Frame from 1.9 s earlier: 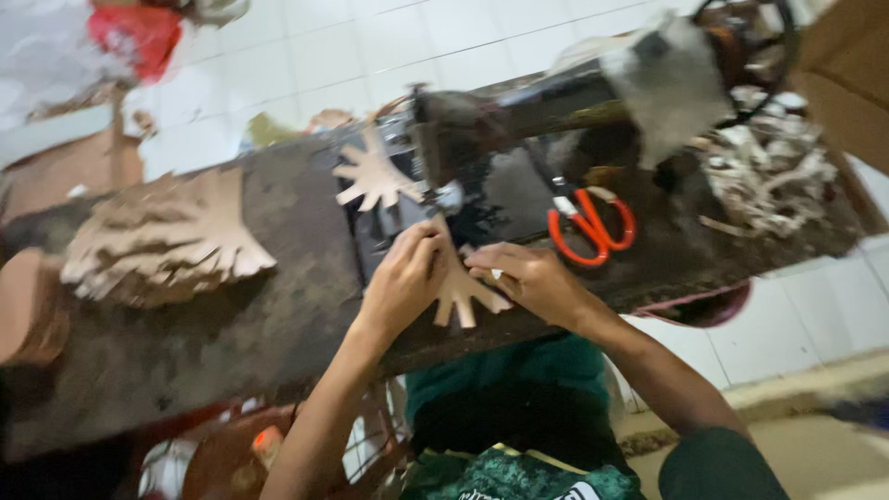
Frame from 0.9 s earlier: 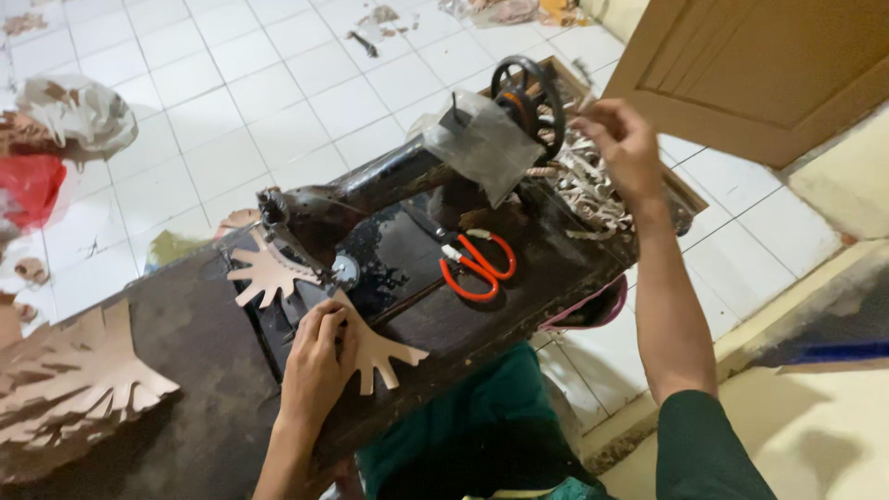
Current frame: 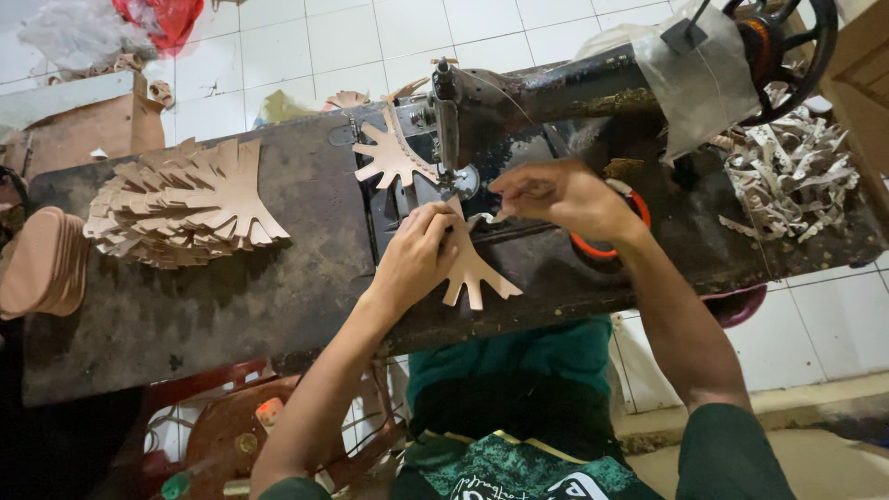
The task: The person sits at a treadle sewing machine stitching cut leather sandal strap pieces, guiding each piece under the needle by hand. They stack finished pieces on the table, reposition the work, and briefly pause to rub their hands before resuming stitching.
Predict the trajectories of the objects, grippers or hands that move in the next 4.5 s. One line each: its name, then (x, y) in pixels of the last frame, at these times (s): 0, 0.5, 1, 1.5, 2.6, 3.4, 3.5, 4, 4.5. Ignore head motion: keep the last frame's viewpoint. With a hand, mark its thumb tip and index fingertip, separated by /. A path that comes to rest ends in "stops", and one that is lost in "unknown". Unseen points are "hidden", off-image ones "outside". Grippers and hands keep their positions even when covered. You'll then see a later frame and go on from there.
narrow scalloped leather trim strip: (483, 218) (478, 237) (476, 239) (473, 235) (470, 244) (470, 242) (470, 245) (490, 257) (486, 213)
left hand: (452, 245)/(453, 222) (451, 237)/(459, 213) (454, 233)/(454, 207) (455, 232)/(450, 213) (447, 242)/(454, 211) (446, 239)/(454, 210) (446, 239)/(454, 209) (437, 235)/(451, 207) (438, 227)/(448, 205)
right hand: (509, 216)/(495, 196) (460, 221)/(459, 182) (472, 211)/(481, 201) (472, 215)/(485, 208) (468, 257)/(468, 217) (473, 257)/(467, 217) (473, 258)/(468, 218) (476, 233)/(471, 214) (473, 139)/(471, 120)

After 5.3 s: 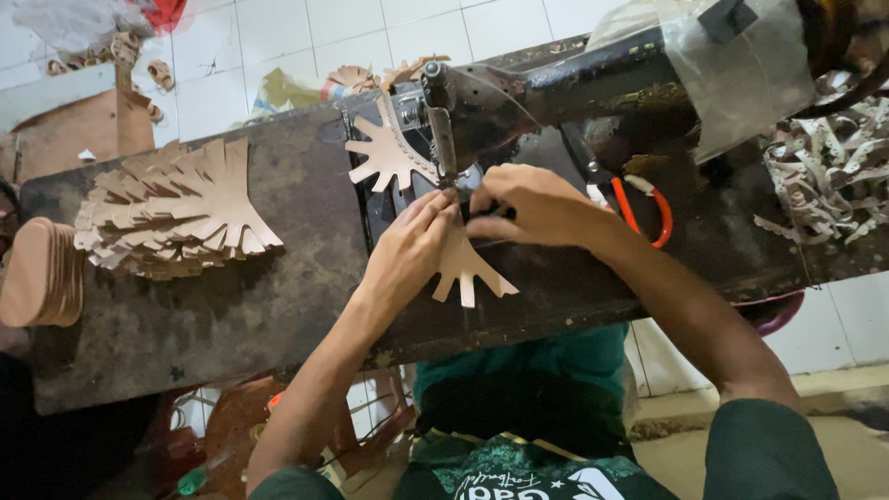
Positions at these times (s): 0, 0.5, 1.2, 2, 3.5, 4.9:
narrow scalloped leather trim strip: (478, 214) (462, 224) (461, 235) (460, 241) (458, 233) (450, 237)
left hand: (438, 230)/(452, 200) (441, 234)/(451, 204) (449, 224)/(447, 197) (449, 237)/(447, 221) (454, 245)/(454, 234) (443, 241)/(442, 222)
right hand: (474, 228)/(482, 211) (474, 243)/(479, 233) (465, 237)/(462, 227) (477, 227)/(455, 206) (474, 220)/(456, 202) (467, 219)/(449, 201)

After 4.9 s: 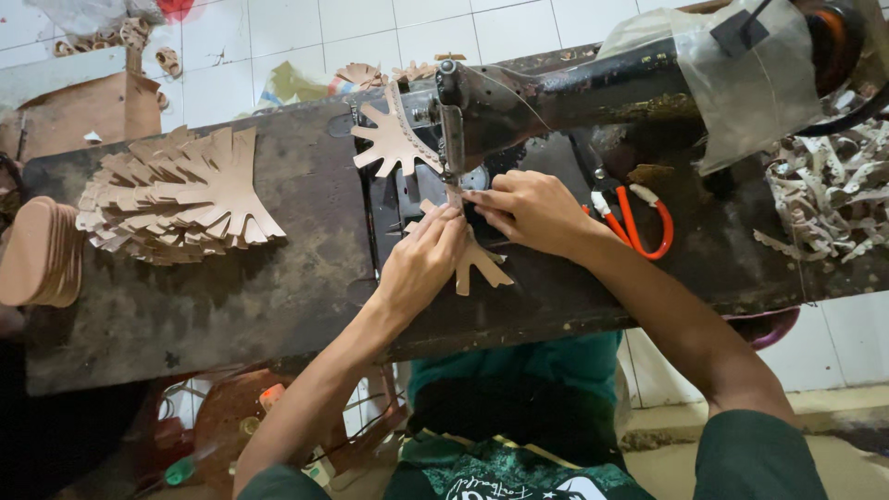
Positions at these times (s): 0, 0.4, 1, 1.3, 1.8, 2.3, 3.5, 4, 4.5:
tan fringed leather sandal piece: (464, 246) (464, 244) (461, 229) (460, 227) (458, 220) (460, 219) (450, 203) (447, 199) (447, 194)
narrow scalloped leather trim strip: (465, 232) (466, 229) (465, 214) (467, 214) (467, 210) (468, 200) (459, 198) stops
left hand: (459, 236)/(458, 217) (458, 234)/(459, 217) (453, 227)/(459, 208) (463, 220)/(460, 206) (461, 212)/(460, 198) (471, 222)/(460, 202) (468, 228)/(463, 218) stops

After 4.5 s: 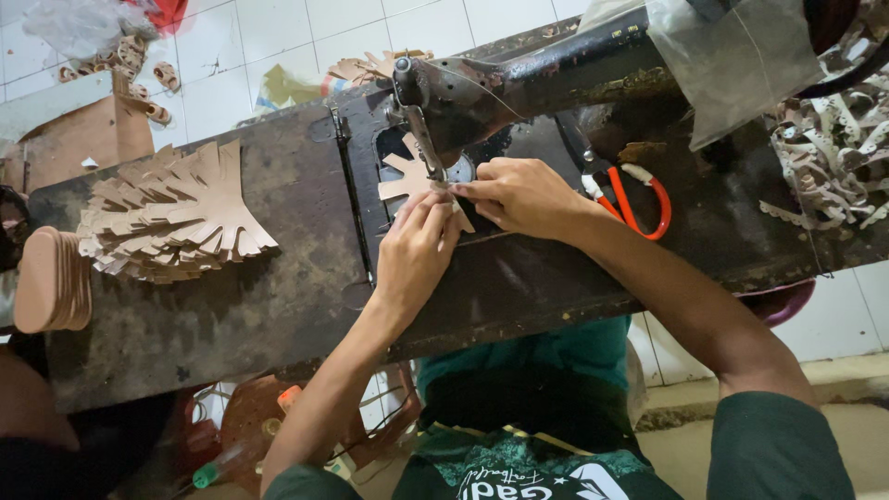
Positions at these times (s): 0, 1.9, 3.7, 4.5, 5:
black spoked sewing machine handwheel: (842, 19) hidden (849, 14) outside outside
left hand: (457, 217)/(449, 209) (422, 196)/(411, 183) (438, 233)/(447, 199) (440, 217)/(447, 194) (445, 208)/(446, 190)

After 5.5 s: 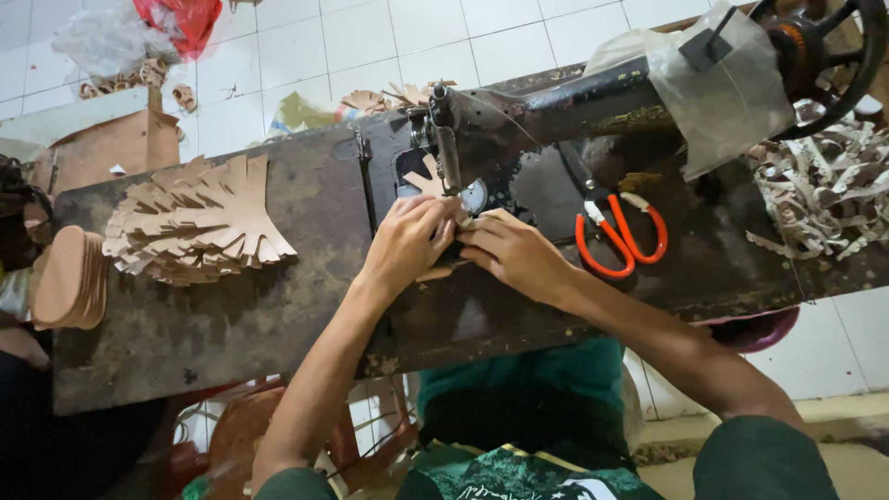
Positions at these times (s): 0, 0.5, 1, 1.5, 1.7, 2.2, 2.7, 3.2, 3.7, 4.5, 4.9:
tan fringed leather sandal piece: (435, 197) (433, 196) (433, 200) (438, 198) (436, 196) (435, 193) (433, 187) (432, 184) (432, 178) (430, 174) (428, 170)
narrow scalloped leather trim strip: (458, 212) (457, 207) (454, 206) (457, 206) (455, 205) (455, 200) (454, 195) (452, 190) (448, 183) (441, 178) (441, 173)
left hand: (451, 224)/(453, 214) (450, 261)/(454, 222) (449, 237)/(453, 224) (452, 247)/(460, 224) (456, 239)/(456, 225) (457, 241)/(459, 228) (458, 236)/(460, 224) (453, 244)/(455, 232) (453, 235)/(454, 224) stops
right hand: (465, 260)/(459, 238) (474, 244)/(474, 233) (453, 118)/(440, 94) (480, 231)/(468, 215) stops

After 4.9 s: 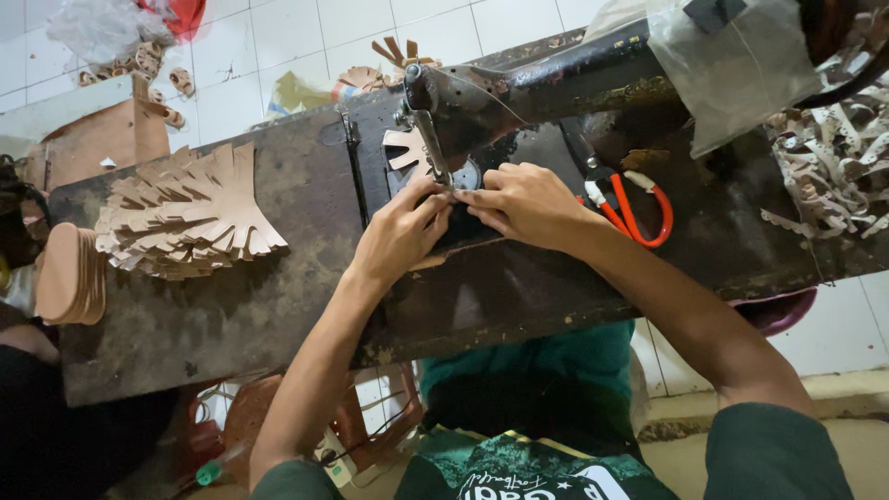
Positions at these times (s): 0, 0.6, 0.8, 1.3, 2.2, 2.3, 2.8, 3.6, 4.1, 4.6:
tan fringed leather sandal piece: (415, 151) (414, 142) (411, 138) (403, 131) (397, 143) stops
narrow scalloped leather trim strip: (428, 154) (427, 143) (426, 139) (420, 135) (407, 157) stops
left hand: (447, 213)/(449, 200) (446, 218)/(445, 204) (446, 212)/(445, 195) (402, 185)/(416, 177) (500, 397)/(503, 374) (495, 395)/(507, 377) (504, 431)/(511, 406) (492, 438)/(499, 406) (489, 441)/(490, 407) (511, 445)/(509, 423)
right hand: (473, 216)/(460, 201) (518, 218)/(542, 216) (810, 69)/(806, 63) unknown

